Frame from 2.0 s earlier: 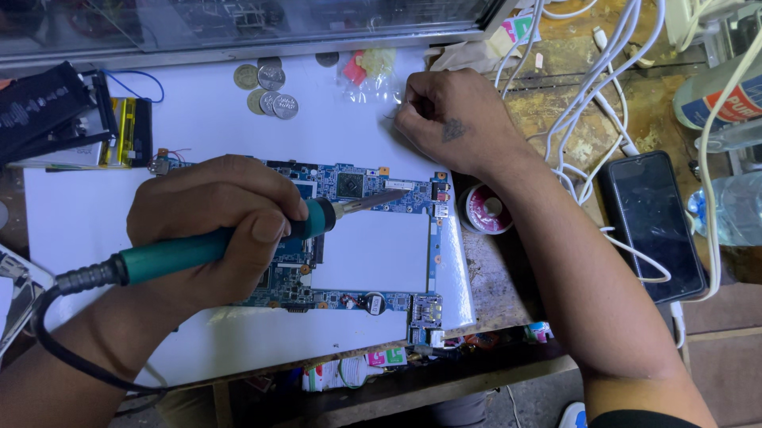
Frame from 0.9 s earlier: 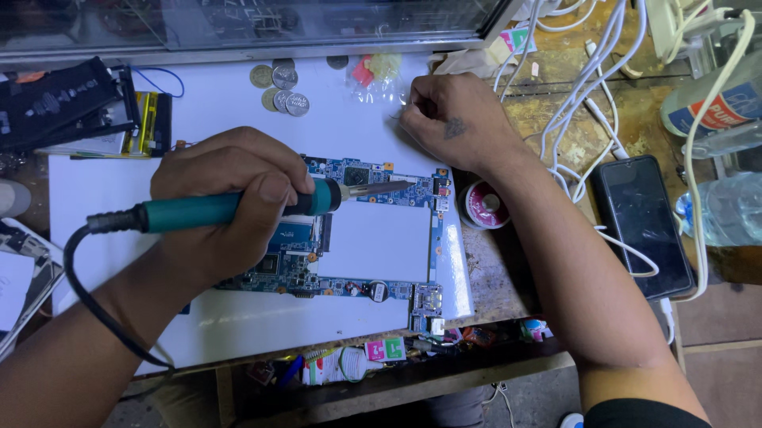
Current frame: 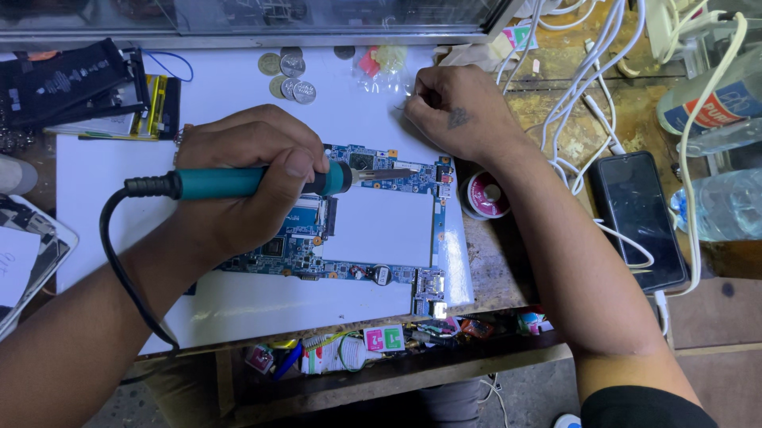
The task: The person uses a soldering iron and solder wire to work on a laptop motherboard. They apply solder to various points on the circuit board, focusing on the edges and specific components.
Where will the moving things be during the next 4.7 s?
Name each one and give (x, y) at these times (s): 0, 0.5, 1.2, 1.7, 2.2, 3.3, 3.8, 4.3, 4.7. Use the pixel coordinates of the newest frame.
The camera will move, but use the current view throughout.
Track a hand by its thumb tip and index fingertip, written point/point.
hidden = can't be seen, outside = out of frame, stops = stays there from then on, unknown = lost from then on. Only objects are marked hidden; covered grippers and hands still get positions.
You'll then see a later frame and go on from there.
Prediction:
teal soldering iron: (272, 182) (230, 169) (240, 178) (242, 182) (239, 171) (245, 176) (252, 178) (251, 178) (245, 169)
left hand: (306, 153)/(311, 174) (259, 123)/(263, 160) (279, 143)/(279, 169) (285, 146)/(282, 176) (279, 125)/(273, 163) (273, 131)/(268, 164) (287, 143)/(278, 167) (288, 142)/(279, 167) (279, 129)/(273, 162)
right hand: (414, 104)/(427, 109) (415, 98)/(431, 106) (434, 77)/(420, 63) (394, 108)/(412, 111) (397, 100)/(411, 116) stops

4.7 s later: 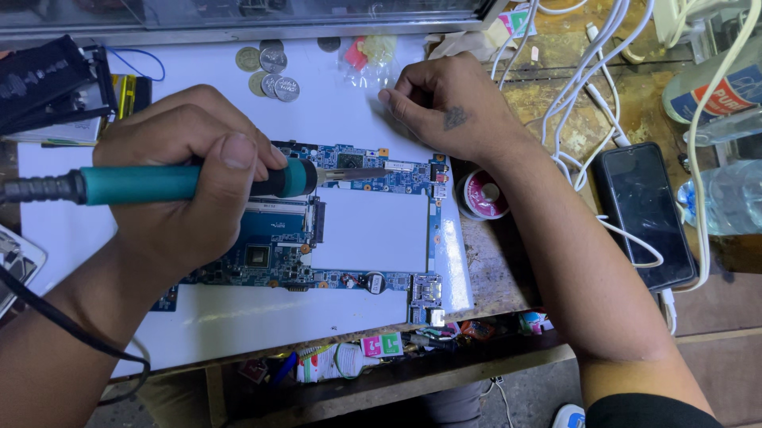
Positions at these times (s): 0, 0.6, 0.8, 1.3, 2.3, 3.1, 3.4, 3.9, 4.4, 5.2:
teal soldering iron: (210, 182) (64, 100) outside outside outside (114, 116) (111, 123) (124, 128) (120, 122) (138, 120)
thin piece of solder wire: hidden hidden hidden hidden hidden hidden (375, 94) (385, 106) (378, 125) (375, 130)
left hand: (246, 136)/(244, 171) (16, 15)/(93, 88) outside/(11, 42) outside/(10, 66) outside/(36, 56) (82, 39)/(137, 112) (91, 53)/(137, 113) (107, 57)/(146, 116) (111, 59)/(147, 116) (130, 55)/(165, 112)
right hand: (386, 97)/(407, 116) (389, 100)/(399, 77) (391, 102)/(401, 61) (397, 98)/(416, 59) (395, 110)/(402, 88) (398, 92)/(383, 78) (399, 93)/(381, 82) (414, 100)/(401, 92) (389, 126)/(379, 113) (386, 105)/(392, 102)

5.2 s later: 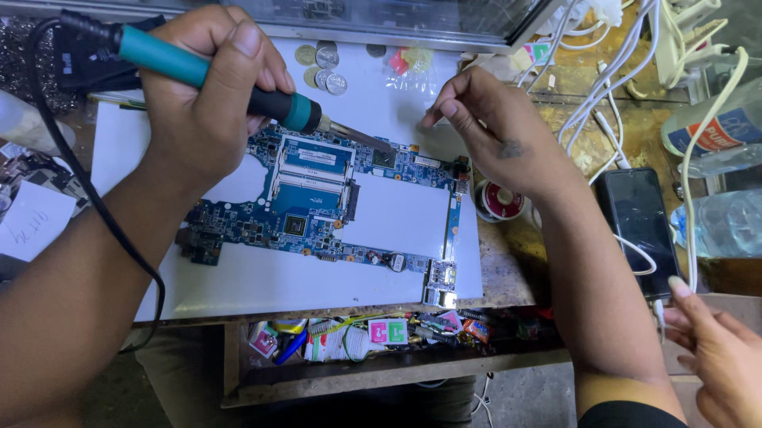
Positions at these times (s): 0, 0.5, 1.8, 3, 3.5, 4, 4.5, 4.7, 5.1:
teal soldering iron: (236, 89) (236, 90) (255, 119) (284, 141) (285, 141) (287, 140) (286, 144) (286, 144) (279, 139)
thin piece of solder wire: (424, 128) (427, 131) (417, 146) (424, 155) stops
left hand: (246, 30)/(256, 85) (253, 32)/(257, 93) (295, 76)/(286, 122) (326, 115)/(318, 137) (326, 110)/(315, 136) (329, 114)/(318, 140) (333, 117)/(316, 145) (333, 118)/(316, 146) (321, 111)/(308, 140)
right hand: (439, 107)/(443, 105) (450, 110)/(444, 106) (430, 143)/(426, 134) (440, 156)/(430, 144) (441, 157)/(429, 147) (441, 158)/(429, 148) (441, 159)/(433, 149) stops

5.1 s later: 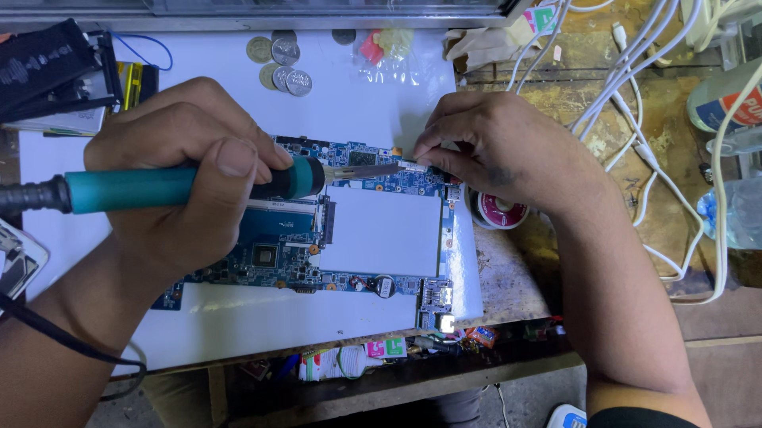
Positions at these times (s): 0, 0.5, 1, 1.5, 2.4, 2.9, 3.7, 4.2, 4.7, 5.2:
teal soldering iron: (200, 184) (211, 185) (210, 186) (210, 188) (208, 192) (202, 197) (211, 200) stops
thin piece of solder wire: (407, 160) (406, 163) (406, 163) (405, 164) (413, 110) stops
left hand: (248, 145)/(245, 174) (254, 148)/(252, 177) (253, 146)/(249, 174) (255, 149)/(251, 177) (254, 148)/(252, 174) (250, 152)/(246, 176) (259, 161)/(258, 183) stops
right hand: (431, 164)/(422, 152) (426, 164)/(419, 152) (427, 164)/(418, 154) (426, 165)/(417, 155) (424, 115)/(427, 101) stops

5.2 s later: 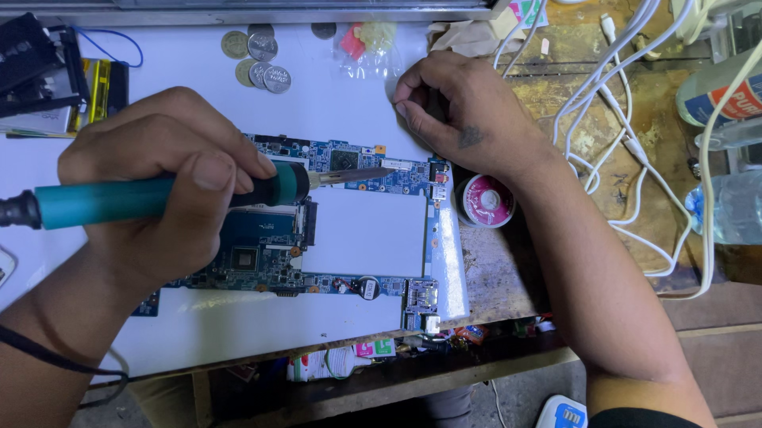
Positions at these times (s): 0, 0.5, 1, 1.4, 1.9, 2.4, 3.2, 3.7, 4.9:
teal soldering iron: (179, 196) (184, 204) (184, 203) (190, 199) (186, 200) (190, 201) (195, 203) (199, 210) (178, 192)
blue laptop motherboard: (290, 222) (290, 222) (290, 222) (290, 222) (290, 222) (290, 222) (290, 222) (290, 222) (265, 241)
thin piece of solder wire: (392, 105) (393, 105) (415, 117) stops
left hand: (223, 155)/(230, 176) (238, 165)/(234, 185) (240, 168)/(235, 187) (244, 167)/(234, 193) (241, 168)/(233, 194) (237, 167)/(234, 187) (251, 172)/(244, 193) (258, 180)/(250, 203) (223, 155)/(227, 190)
right hand: (404, 110)/(404, 95) (404, 110)/(405, 95) (442, 150)/(408, 102) (453, 168)/(399, 104) (452, 169)/(403, 105) (450, 167)/(402, 107) (445, 157)/(401, 104) (440, 141)/(407, 108) (324, 327)/(316, 284)

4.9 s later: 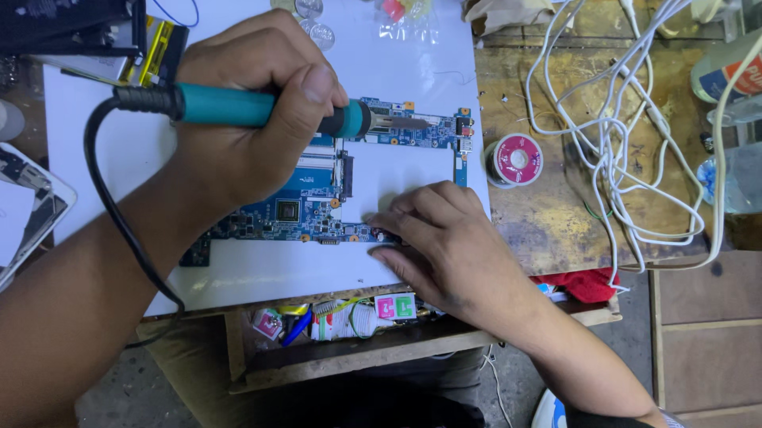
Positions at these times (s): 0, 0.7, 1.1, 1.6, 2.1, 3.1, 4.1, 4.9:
teal soldering iron: (274, 112) (242, 81) (238, 74) (248, 91) (235, 142) (238, 140) (249, 155) (249, 157)
left hand: (322, 74)/(310, 116) (265, 27)/(281, 82) (253, 16)/(275, 70) (274, 43)/(278, 99) (297, 112)/(286, 136) (276, 111)/(268, 125) (304, 133)/(290, 140) (297, 135)/(288, 146)
right hand: (378, 261)/(371, 220) (395, 261)/(379, 227) (397, 260)/(380, 226) (324, 416)/(323, 401) (299, 369)/(295, 358) (471, 146)/(459, 96) (458, 149)/(448, 114) (458, 149)/(449, 116)

